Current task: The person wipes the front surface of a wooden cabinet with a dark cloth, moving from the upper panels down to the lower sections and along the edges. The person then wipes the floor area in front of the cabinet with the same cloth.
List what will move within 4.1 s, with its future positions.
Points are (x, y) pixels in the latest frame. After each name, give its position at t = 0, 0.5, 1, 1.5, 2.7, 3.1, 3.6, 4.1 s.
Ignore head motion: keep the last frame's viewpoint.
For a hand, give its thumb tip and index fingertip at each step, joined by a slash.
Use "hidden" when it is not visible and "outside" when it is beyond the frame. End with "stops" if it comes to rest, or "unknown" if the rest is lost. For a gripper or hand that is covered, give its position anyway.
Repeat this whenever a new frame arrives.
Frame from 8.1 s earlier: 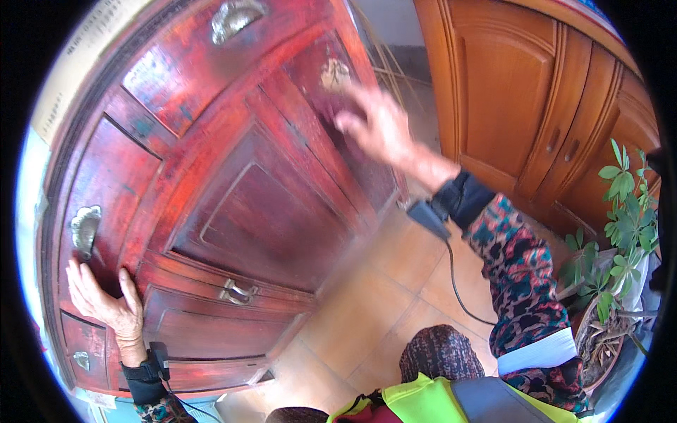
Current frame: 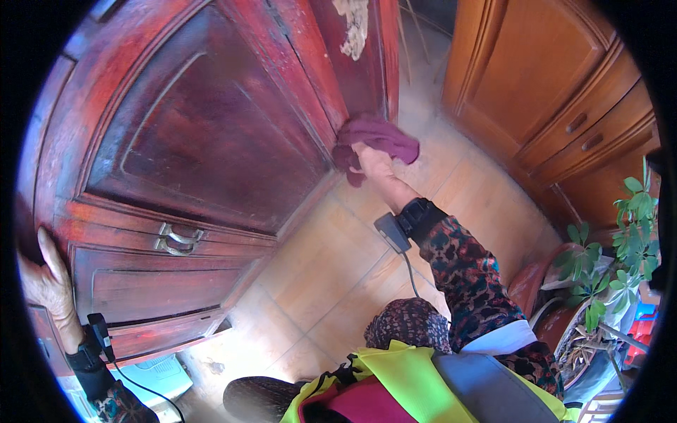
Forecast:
dark maroon cloth: (374, 141) (325, 55) (359, 163) (336, 136) (196, 108) (139, 175) (190, 215) (227, 202)
right hand: (347, 138)/(347, 147) (304, 91)/(322, 73) (342, 161)/(344, 152) (311, 138)/(308, 121) (203, 65)/(212, 35) (156, 148)/(131, 116) (211, 196)/(174, 197) (253, 176)/(212, 166)

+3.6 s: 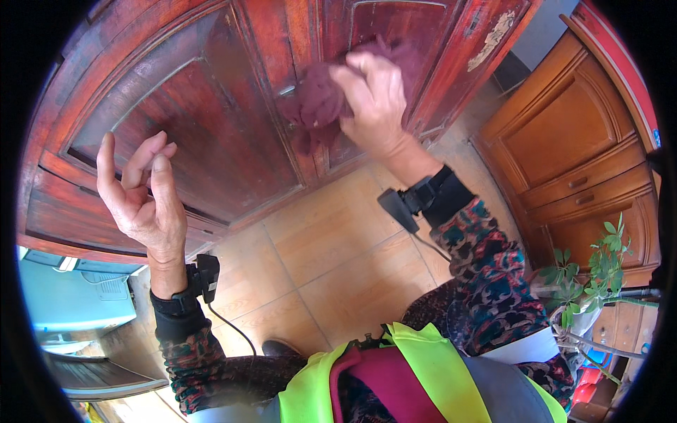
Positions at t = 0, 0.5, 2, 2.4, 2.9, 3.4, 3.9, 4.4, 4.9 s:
dark maroon cloth: (323, 95) (367, 105) (367, 156) (415, 23) (338, 142) (375, 131) (379, 132) (395, 80) (376, 154)
left hand: (158, 156)/(110, 134) (140, 163)/(97, 144) (170, 165)/(130, 132) (155, 166)/(112, 137) (153, 191)/(124, 165) (141, 202)/(117, 174) (166, 211)/(140, 181) (189, 211)/(169, 183) (192, 217)/(176, 190)
right hand: (349, 94)/(336, 68) (399, 100)/(392, 70) (383, 157)/(383, 137) (431, 18)/outside (332, 150)/(344, 133) (379, 133)/(394, 128) (386, 134)/(396, 133) (392, 94)/(415, 80) (379, 158)/(393, 146)

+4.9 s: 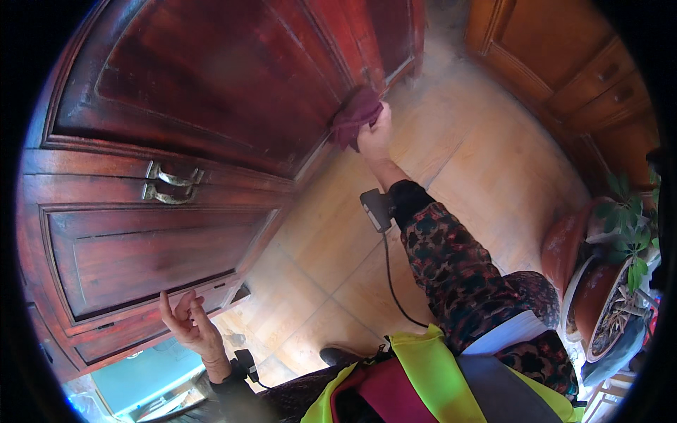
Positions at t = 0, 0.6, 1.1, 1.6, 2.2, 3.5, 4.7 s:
dark maroon cloth: (355, 114) (303, 171) (308, 168) (359, 126) (331, 154) (255, 273) (262, 259)
left hand: (191, 304)/(162, 292) (198, 303)/(167, 289) (195, 329)/(165, 319) (200, 312)/(170, 298) (213, 321)/(183, 306) (243, 274)/(253, 261) (247, 268)/(246, 259)
right hand: (361, 118)/(372, 96) (313, 172)/(317, 151) (317, 169)/(320, 147) (381, 112)/(380, 106) (335, 148)/(341, 145) (253, 258)/(252, 248) (407, 216)/(383, 197)

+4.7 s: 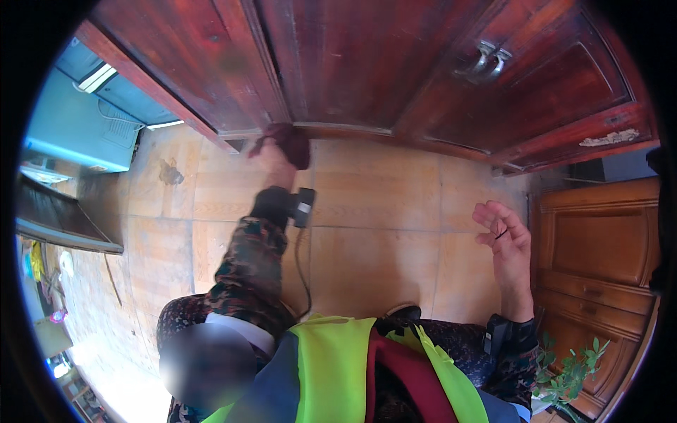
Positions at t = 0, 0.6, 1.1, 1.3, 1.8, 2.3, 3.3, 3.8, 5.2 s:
dark maroon cloth: (290, 144) (276, 143) (270, 138) (246, 138) (264, 142) (267, 139) (268, 157) (248, 167) (242, 159)
left hand: (273, 136)/(278, 130) (247, 139)/(245, 138) (255, 134)/(250, 145) (225, 135)/(223, 136) (250, 133)/(242, 141) (256, 133)/(246, 140) (255, 136)/(249, 134) (230, 150)/(240, 148) (224, 142)/(221, 144)
right hand: (494, 223)/(488, 203) (475, 214)/(469, 194) (468, 218)/(461, 197) (459, 208)/(453, 192) (455, 207)/(448, 194) (459, 219)/(451, 201) (446, 209)/(436, 194) (444, 220)/(435, 205) (450, 239)/(444, 225)

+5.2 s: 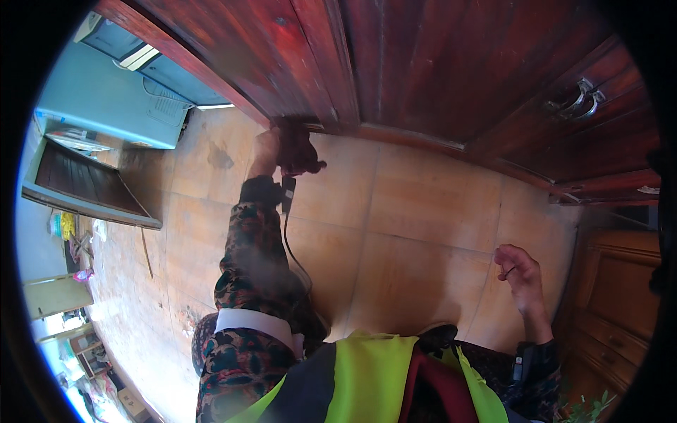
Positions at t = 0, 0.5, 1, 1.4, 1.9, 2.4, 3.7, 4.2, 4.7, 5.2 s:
dark maroon cloth: (297, 150) (343, 152) (265, 101) (309, 92) (294, 107) (286, 114) (269, 99) outside (246, 83) (137, 51)
left hand: (280, 131)/(277, 132) (317, 122)/(323, 126) (222, 95)/(236, 77) (309, 83)/(283, 71) (273, 90)/(269, 87) (288, 102)/(278, 101) (261, 83)/(249, 81) unknown
right hand: (503, 267)/(500, 251) (498, 259)/(493, 245) (488, 250)/(481, 235) (493, 255)/(488, 242) (492, 258)/(485, 243) (487, 257)/(480, 243) (477, 243)/(471, 233) (472, 229)/(463, 222) (478, 234)/(469, 225) (479, 236)/(470, 225)

